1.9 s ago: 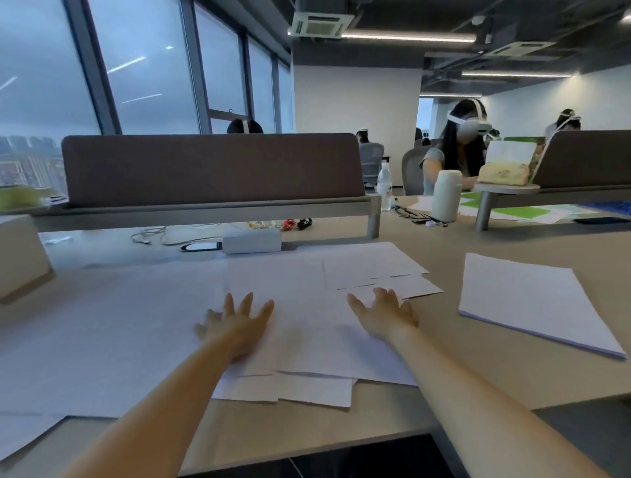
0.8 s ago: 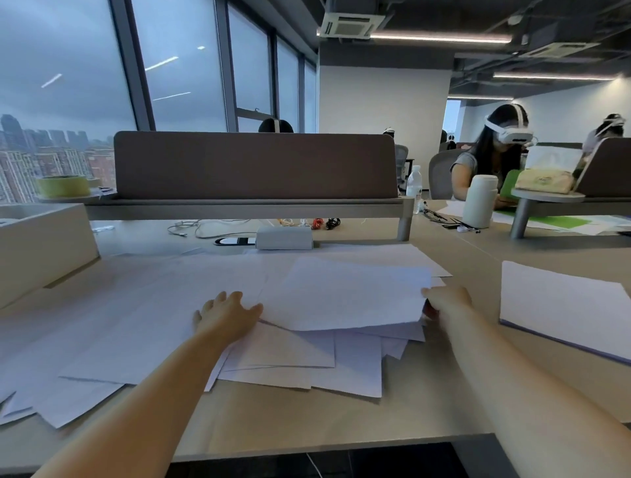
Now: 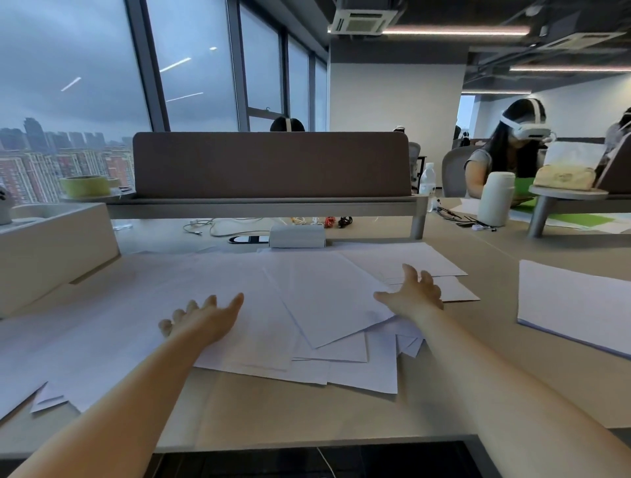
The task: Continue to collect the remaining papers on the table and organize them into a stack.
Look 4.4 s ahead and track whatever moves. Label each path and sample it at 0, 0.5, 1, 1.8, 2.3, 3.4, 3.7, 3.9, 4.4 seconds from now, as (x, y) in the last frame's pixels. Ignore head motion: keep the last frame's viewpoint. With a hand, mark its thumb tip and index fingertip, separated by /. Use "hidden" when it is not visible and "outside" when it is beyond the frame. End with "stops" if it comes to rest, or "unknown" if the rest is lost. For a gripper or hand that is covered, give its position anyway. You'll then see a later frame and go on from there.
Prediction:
stack of white paper sheets: (323, 304) (307, 304) (304, 307) (302, 305) (308, 308) (312, 306) (313, 304) (314, 305) (326, 314)
left hand: (239, 295)/(211, 294) (253, 289)/(229, 288) (238, 292)/(209, 289) (258, 287)/(231, 290) (247, 301)/(228, 299) (266, 303)/(253, 315) (269, 311)/(263, 317) (278, 309)/(276, 317) (283, 312)/(272, 305)
right hand: (376, 290)/(405, 267) (353, 293)/(367, 288) (359, 292)/(381, 285) (360, 268)/(367, 288) (368, 294)/(373, 295) (381, 310)/(380, 307) (371, 288)/(380, 295) (361, 305)/(367, 302) (388, 313)/(388, 318)

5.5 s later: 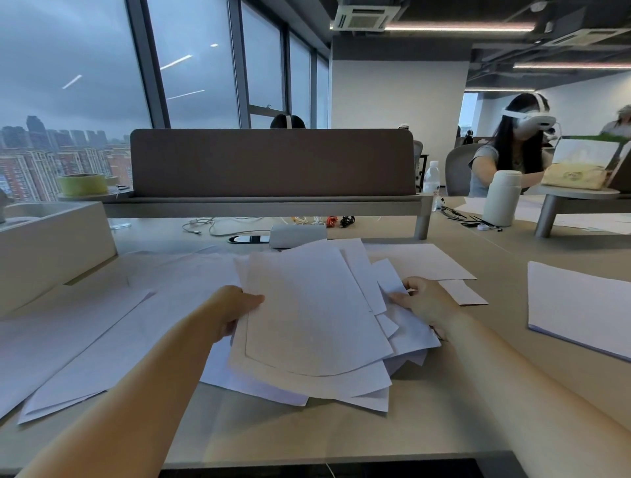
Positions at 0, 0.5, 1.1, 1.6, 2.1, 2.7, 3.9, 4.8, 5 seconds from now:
stack of white paper sheets: (314, 317) (308, 317) (330, 297) (341, 290) (301, 305) (281, 318) (306, 286) (299, 302) (292, 303)
left hand: (262, 300)/(257, 304) (256, 304)/(255, 315) (273, 303)/(278, 313) (288, 299)/(292, 301) (255, 311)/(254, 309) (231, 313)/(228, 312) (252, 294)/(252, 308) (250, 303)/(255, 288) (241, 302)/(244, 289)
right hand: (387, 291)/(388, 292) (412, 305)/(410, 300) (388, 294)/(378, 290) (369, 292)/(356, 281) (388, 308)/(396, 295) (384, 263)/(375, 284) (358, 290)/(357, 281) (368, 285)/(359, 292) (383, 286)/(379, 287)

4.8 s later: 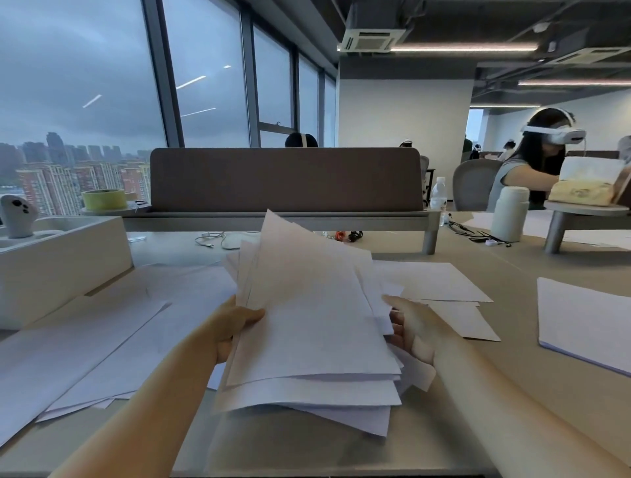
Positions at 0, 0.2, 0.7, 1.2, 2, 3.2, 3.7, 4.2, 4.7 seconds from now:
stack of white paper sheets: (311, 315) (304, 316) (297, 333) (297, 333) (240, 328) (189, 203) (279, 235) (287, 247) (297, 252)
left hand: (263, 315)/(268, 301) (255, 314)/(257, 302) (248, 331)/(238, 326) (254, 319)/(248, 323) (190, 315)/(192, 326) (157, 277)/(126, 234) (233, 220)/(230, 215) (225, 215)/(224, 218) (238, 248)/(242, 246)
right hand: (378, 299)/(369, 306) (392, 300)/(389, 302) (370, 328)/(377, 335) (357, 311)/(356, 321) (303, 327)/(298, 328) (264, 257)/(275, 227) (323, 222)/(335, 207) (332, 228)/(342, 217) (352, 245)/(348, 234)

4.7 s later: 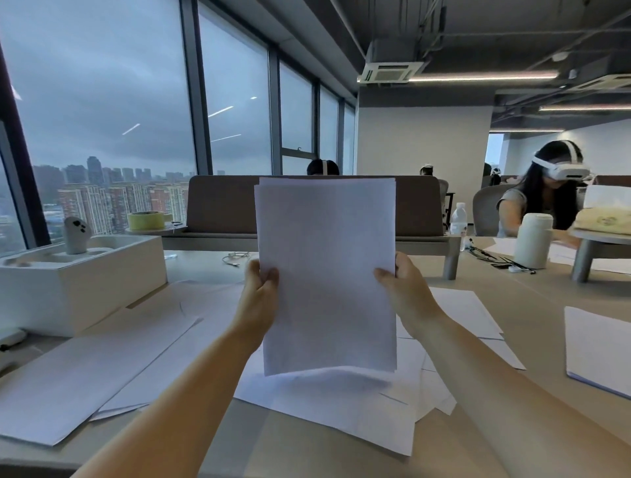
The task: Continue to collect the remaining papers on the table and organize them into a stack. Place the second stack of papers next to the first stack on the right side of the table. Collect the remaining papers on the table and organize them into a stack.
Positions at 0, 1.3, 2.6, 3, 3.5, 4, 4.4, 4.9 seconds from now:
stack of white paper sheets: (327, 274) outside (592, 344) stops
bunch of loose white paper sheets: hidden hidden (366, 333) (353, 333) (349, 331) (340, 318) (330, 320) (325, 321)
left hand: (271, 268)/(276, 267) (552, 350)/(567, 357) (325, 348)/(301, 326) (325, 338)/(300, 319) (319, 349)/(300, 333) (334, 306)/(334, 332) (313, 342)/(303, 334) (316, 326)/(316, 327)
right hand: (376, 269)/(372, 259) outside (398, 341)/(412, 321) (367, 336)/(383, 320) (371, 337)/(377, 329) (362, 323)/(372, 318) (356, 336)/(367, 346) (373, 314)/(380, 325)

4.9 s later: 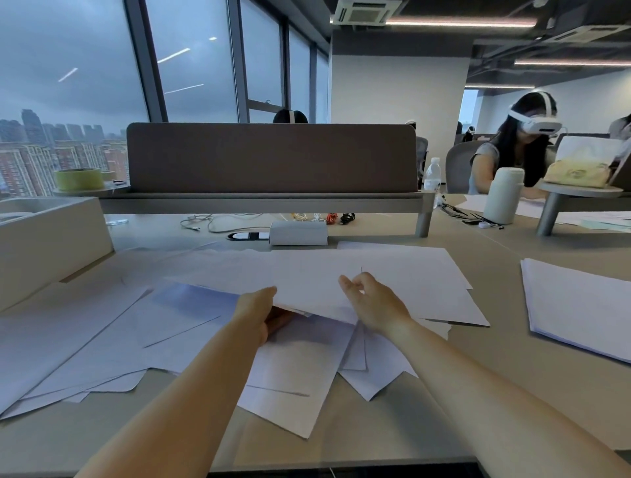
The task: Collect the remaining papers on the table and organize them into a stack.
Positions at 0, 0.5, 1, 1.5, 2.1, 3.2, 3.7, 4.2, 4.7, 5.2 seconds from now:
bunch of loose white paper sheets: (291, 286) (339, 312) (369, 313) (386, 303) (402, 293) (292, 318) (269, 315) (267, 305) (306, 308) (315, 299)
left hand: (280, 292)/(281, 293) (285, 307)/(287, 303) (324, 302)/(316, 292) (328, 302)/(328, 299) (355, 293)/(353, 292) (241, 306)/(205, 303) (235, 294)/(212, 300) (221, 303)/(200, 299) (226, 314)/(213, 300) (228, 296)/(207, 302)
right hand: (341, 277)/(349, 287) (415, 284)/(434, 289) (430, 306)/(464, 294) (486, 307)/(479, 303) (476, 311)/(469, 309) (349, 276)/(355, 297) (327, 300)/(327, 304) (326, 310)/(326, 299) (364, 314)/(356, 300) (369, 301)/(367, 292)

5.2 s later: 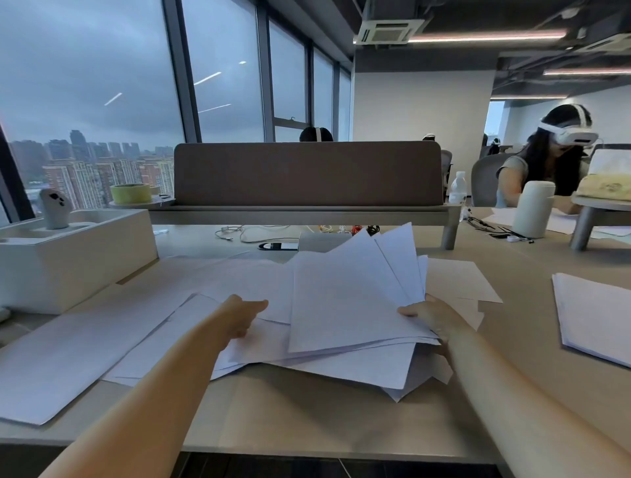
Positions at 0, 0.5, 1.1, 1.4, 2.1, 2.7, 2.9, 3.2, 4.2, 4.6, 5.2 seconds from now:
bunch of loose white paper sheets: (345, 306) (365, 302) (358, 316) (361, 319) (367, 310) (400, 289) (390, 290) (388, 321) (373, 323) stops
left hand: (266, 300)/(245, 305) (276, 293)/(270, 310) (260, 296)/(271, 292) (257, 312)/(267, 307) (277, 293)/(271, 301) (263, 300)/(248, 304) (291, 257)/(311, 288) (328, 294)/(325, 301) (303, 306)/(290, 294) (297, 305)/(289, 295) (315, 311)/(292, 294)
right hand: (397, 309)/(395, 301) (422, 307)/(417, 300) (409, 310)/(409, 307) (419, 302)/(420, 309) (418, 308)/(419, 295) (459, 304)/(462, 288) (452, 298)/(451, 284) (424, 307)/(423, 298) (424, 312)/(428, 311) (450, 312)/(441, 304) (423, 325)/(426, 321)

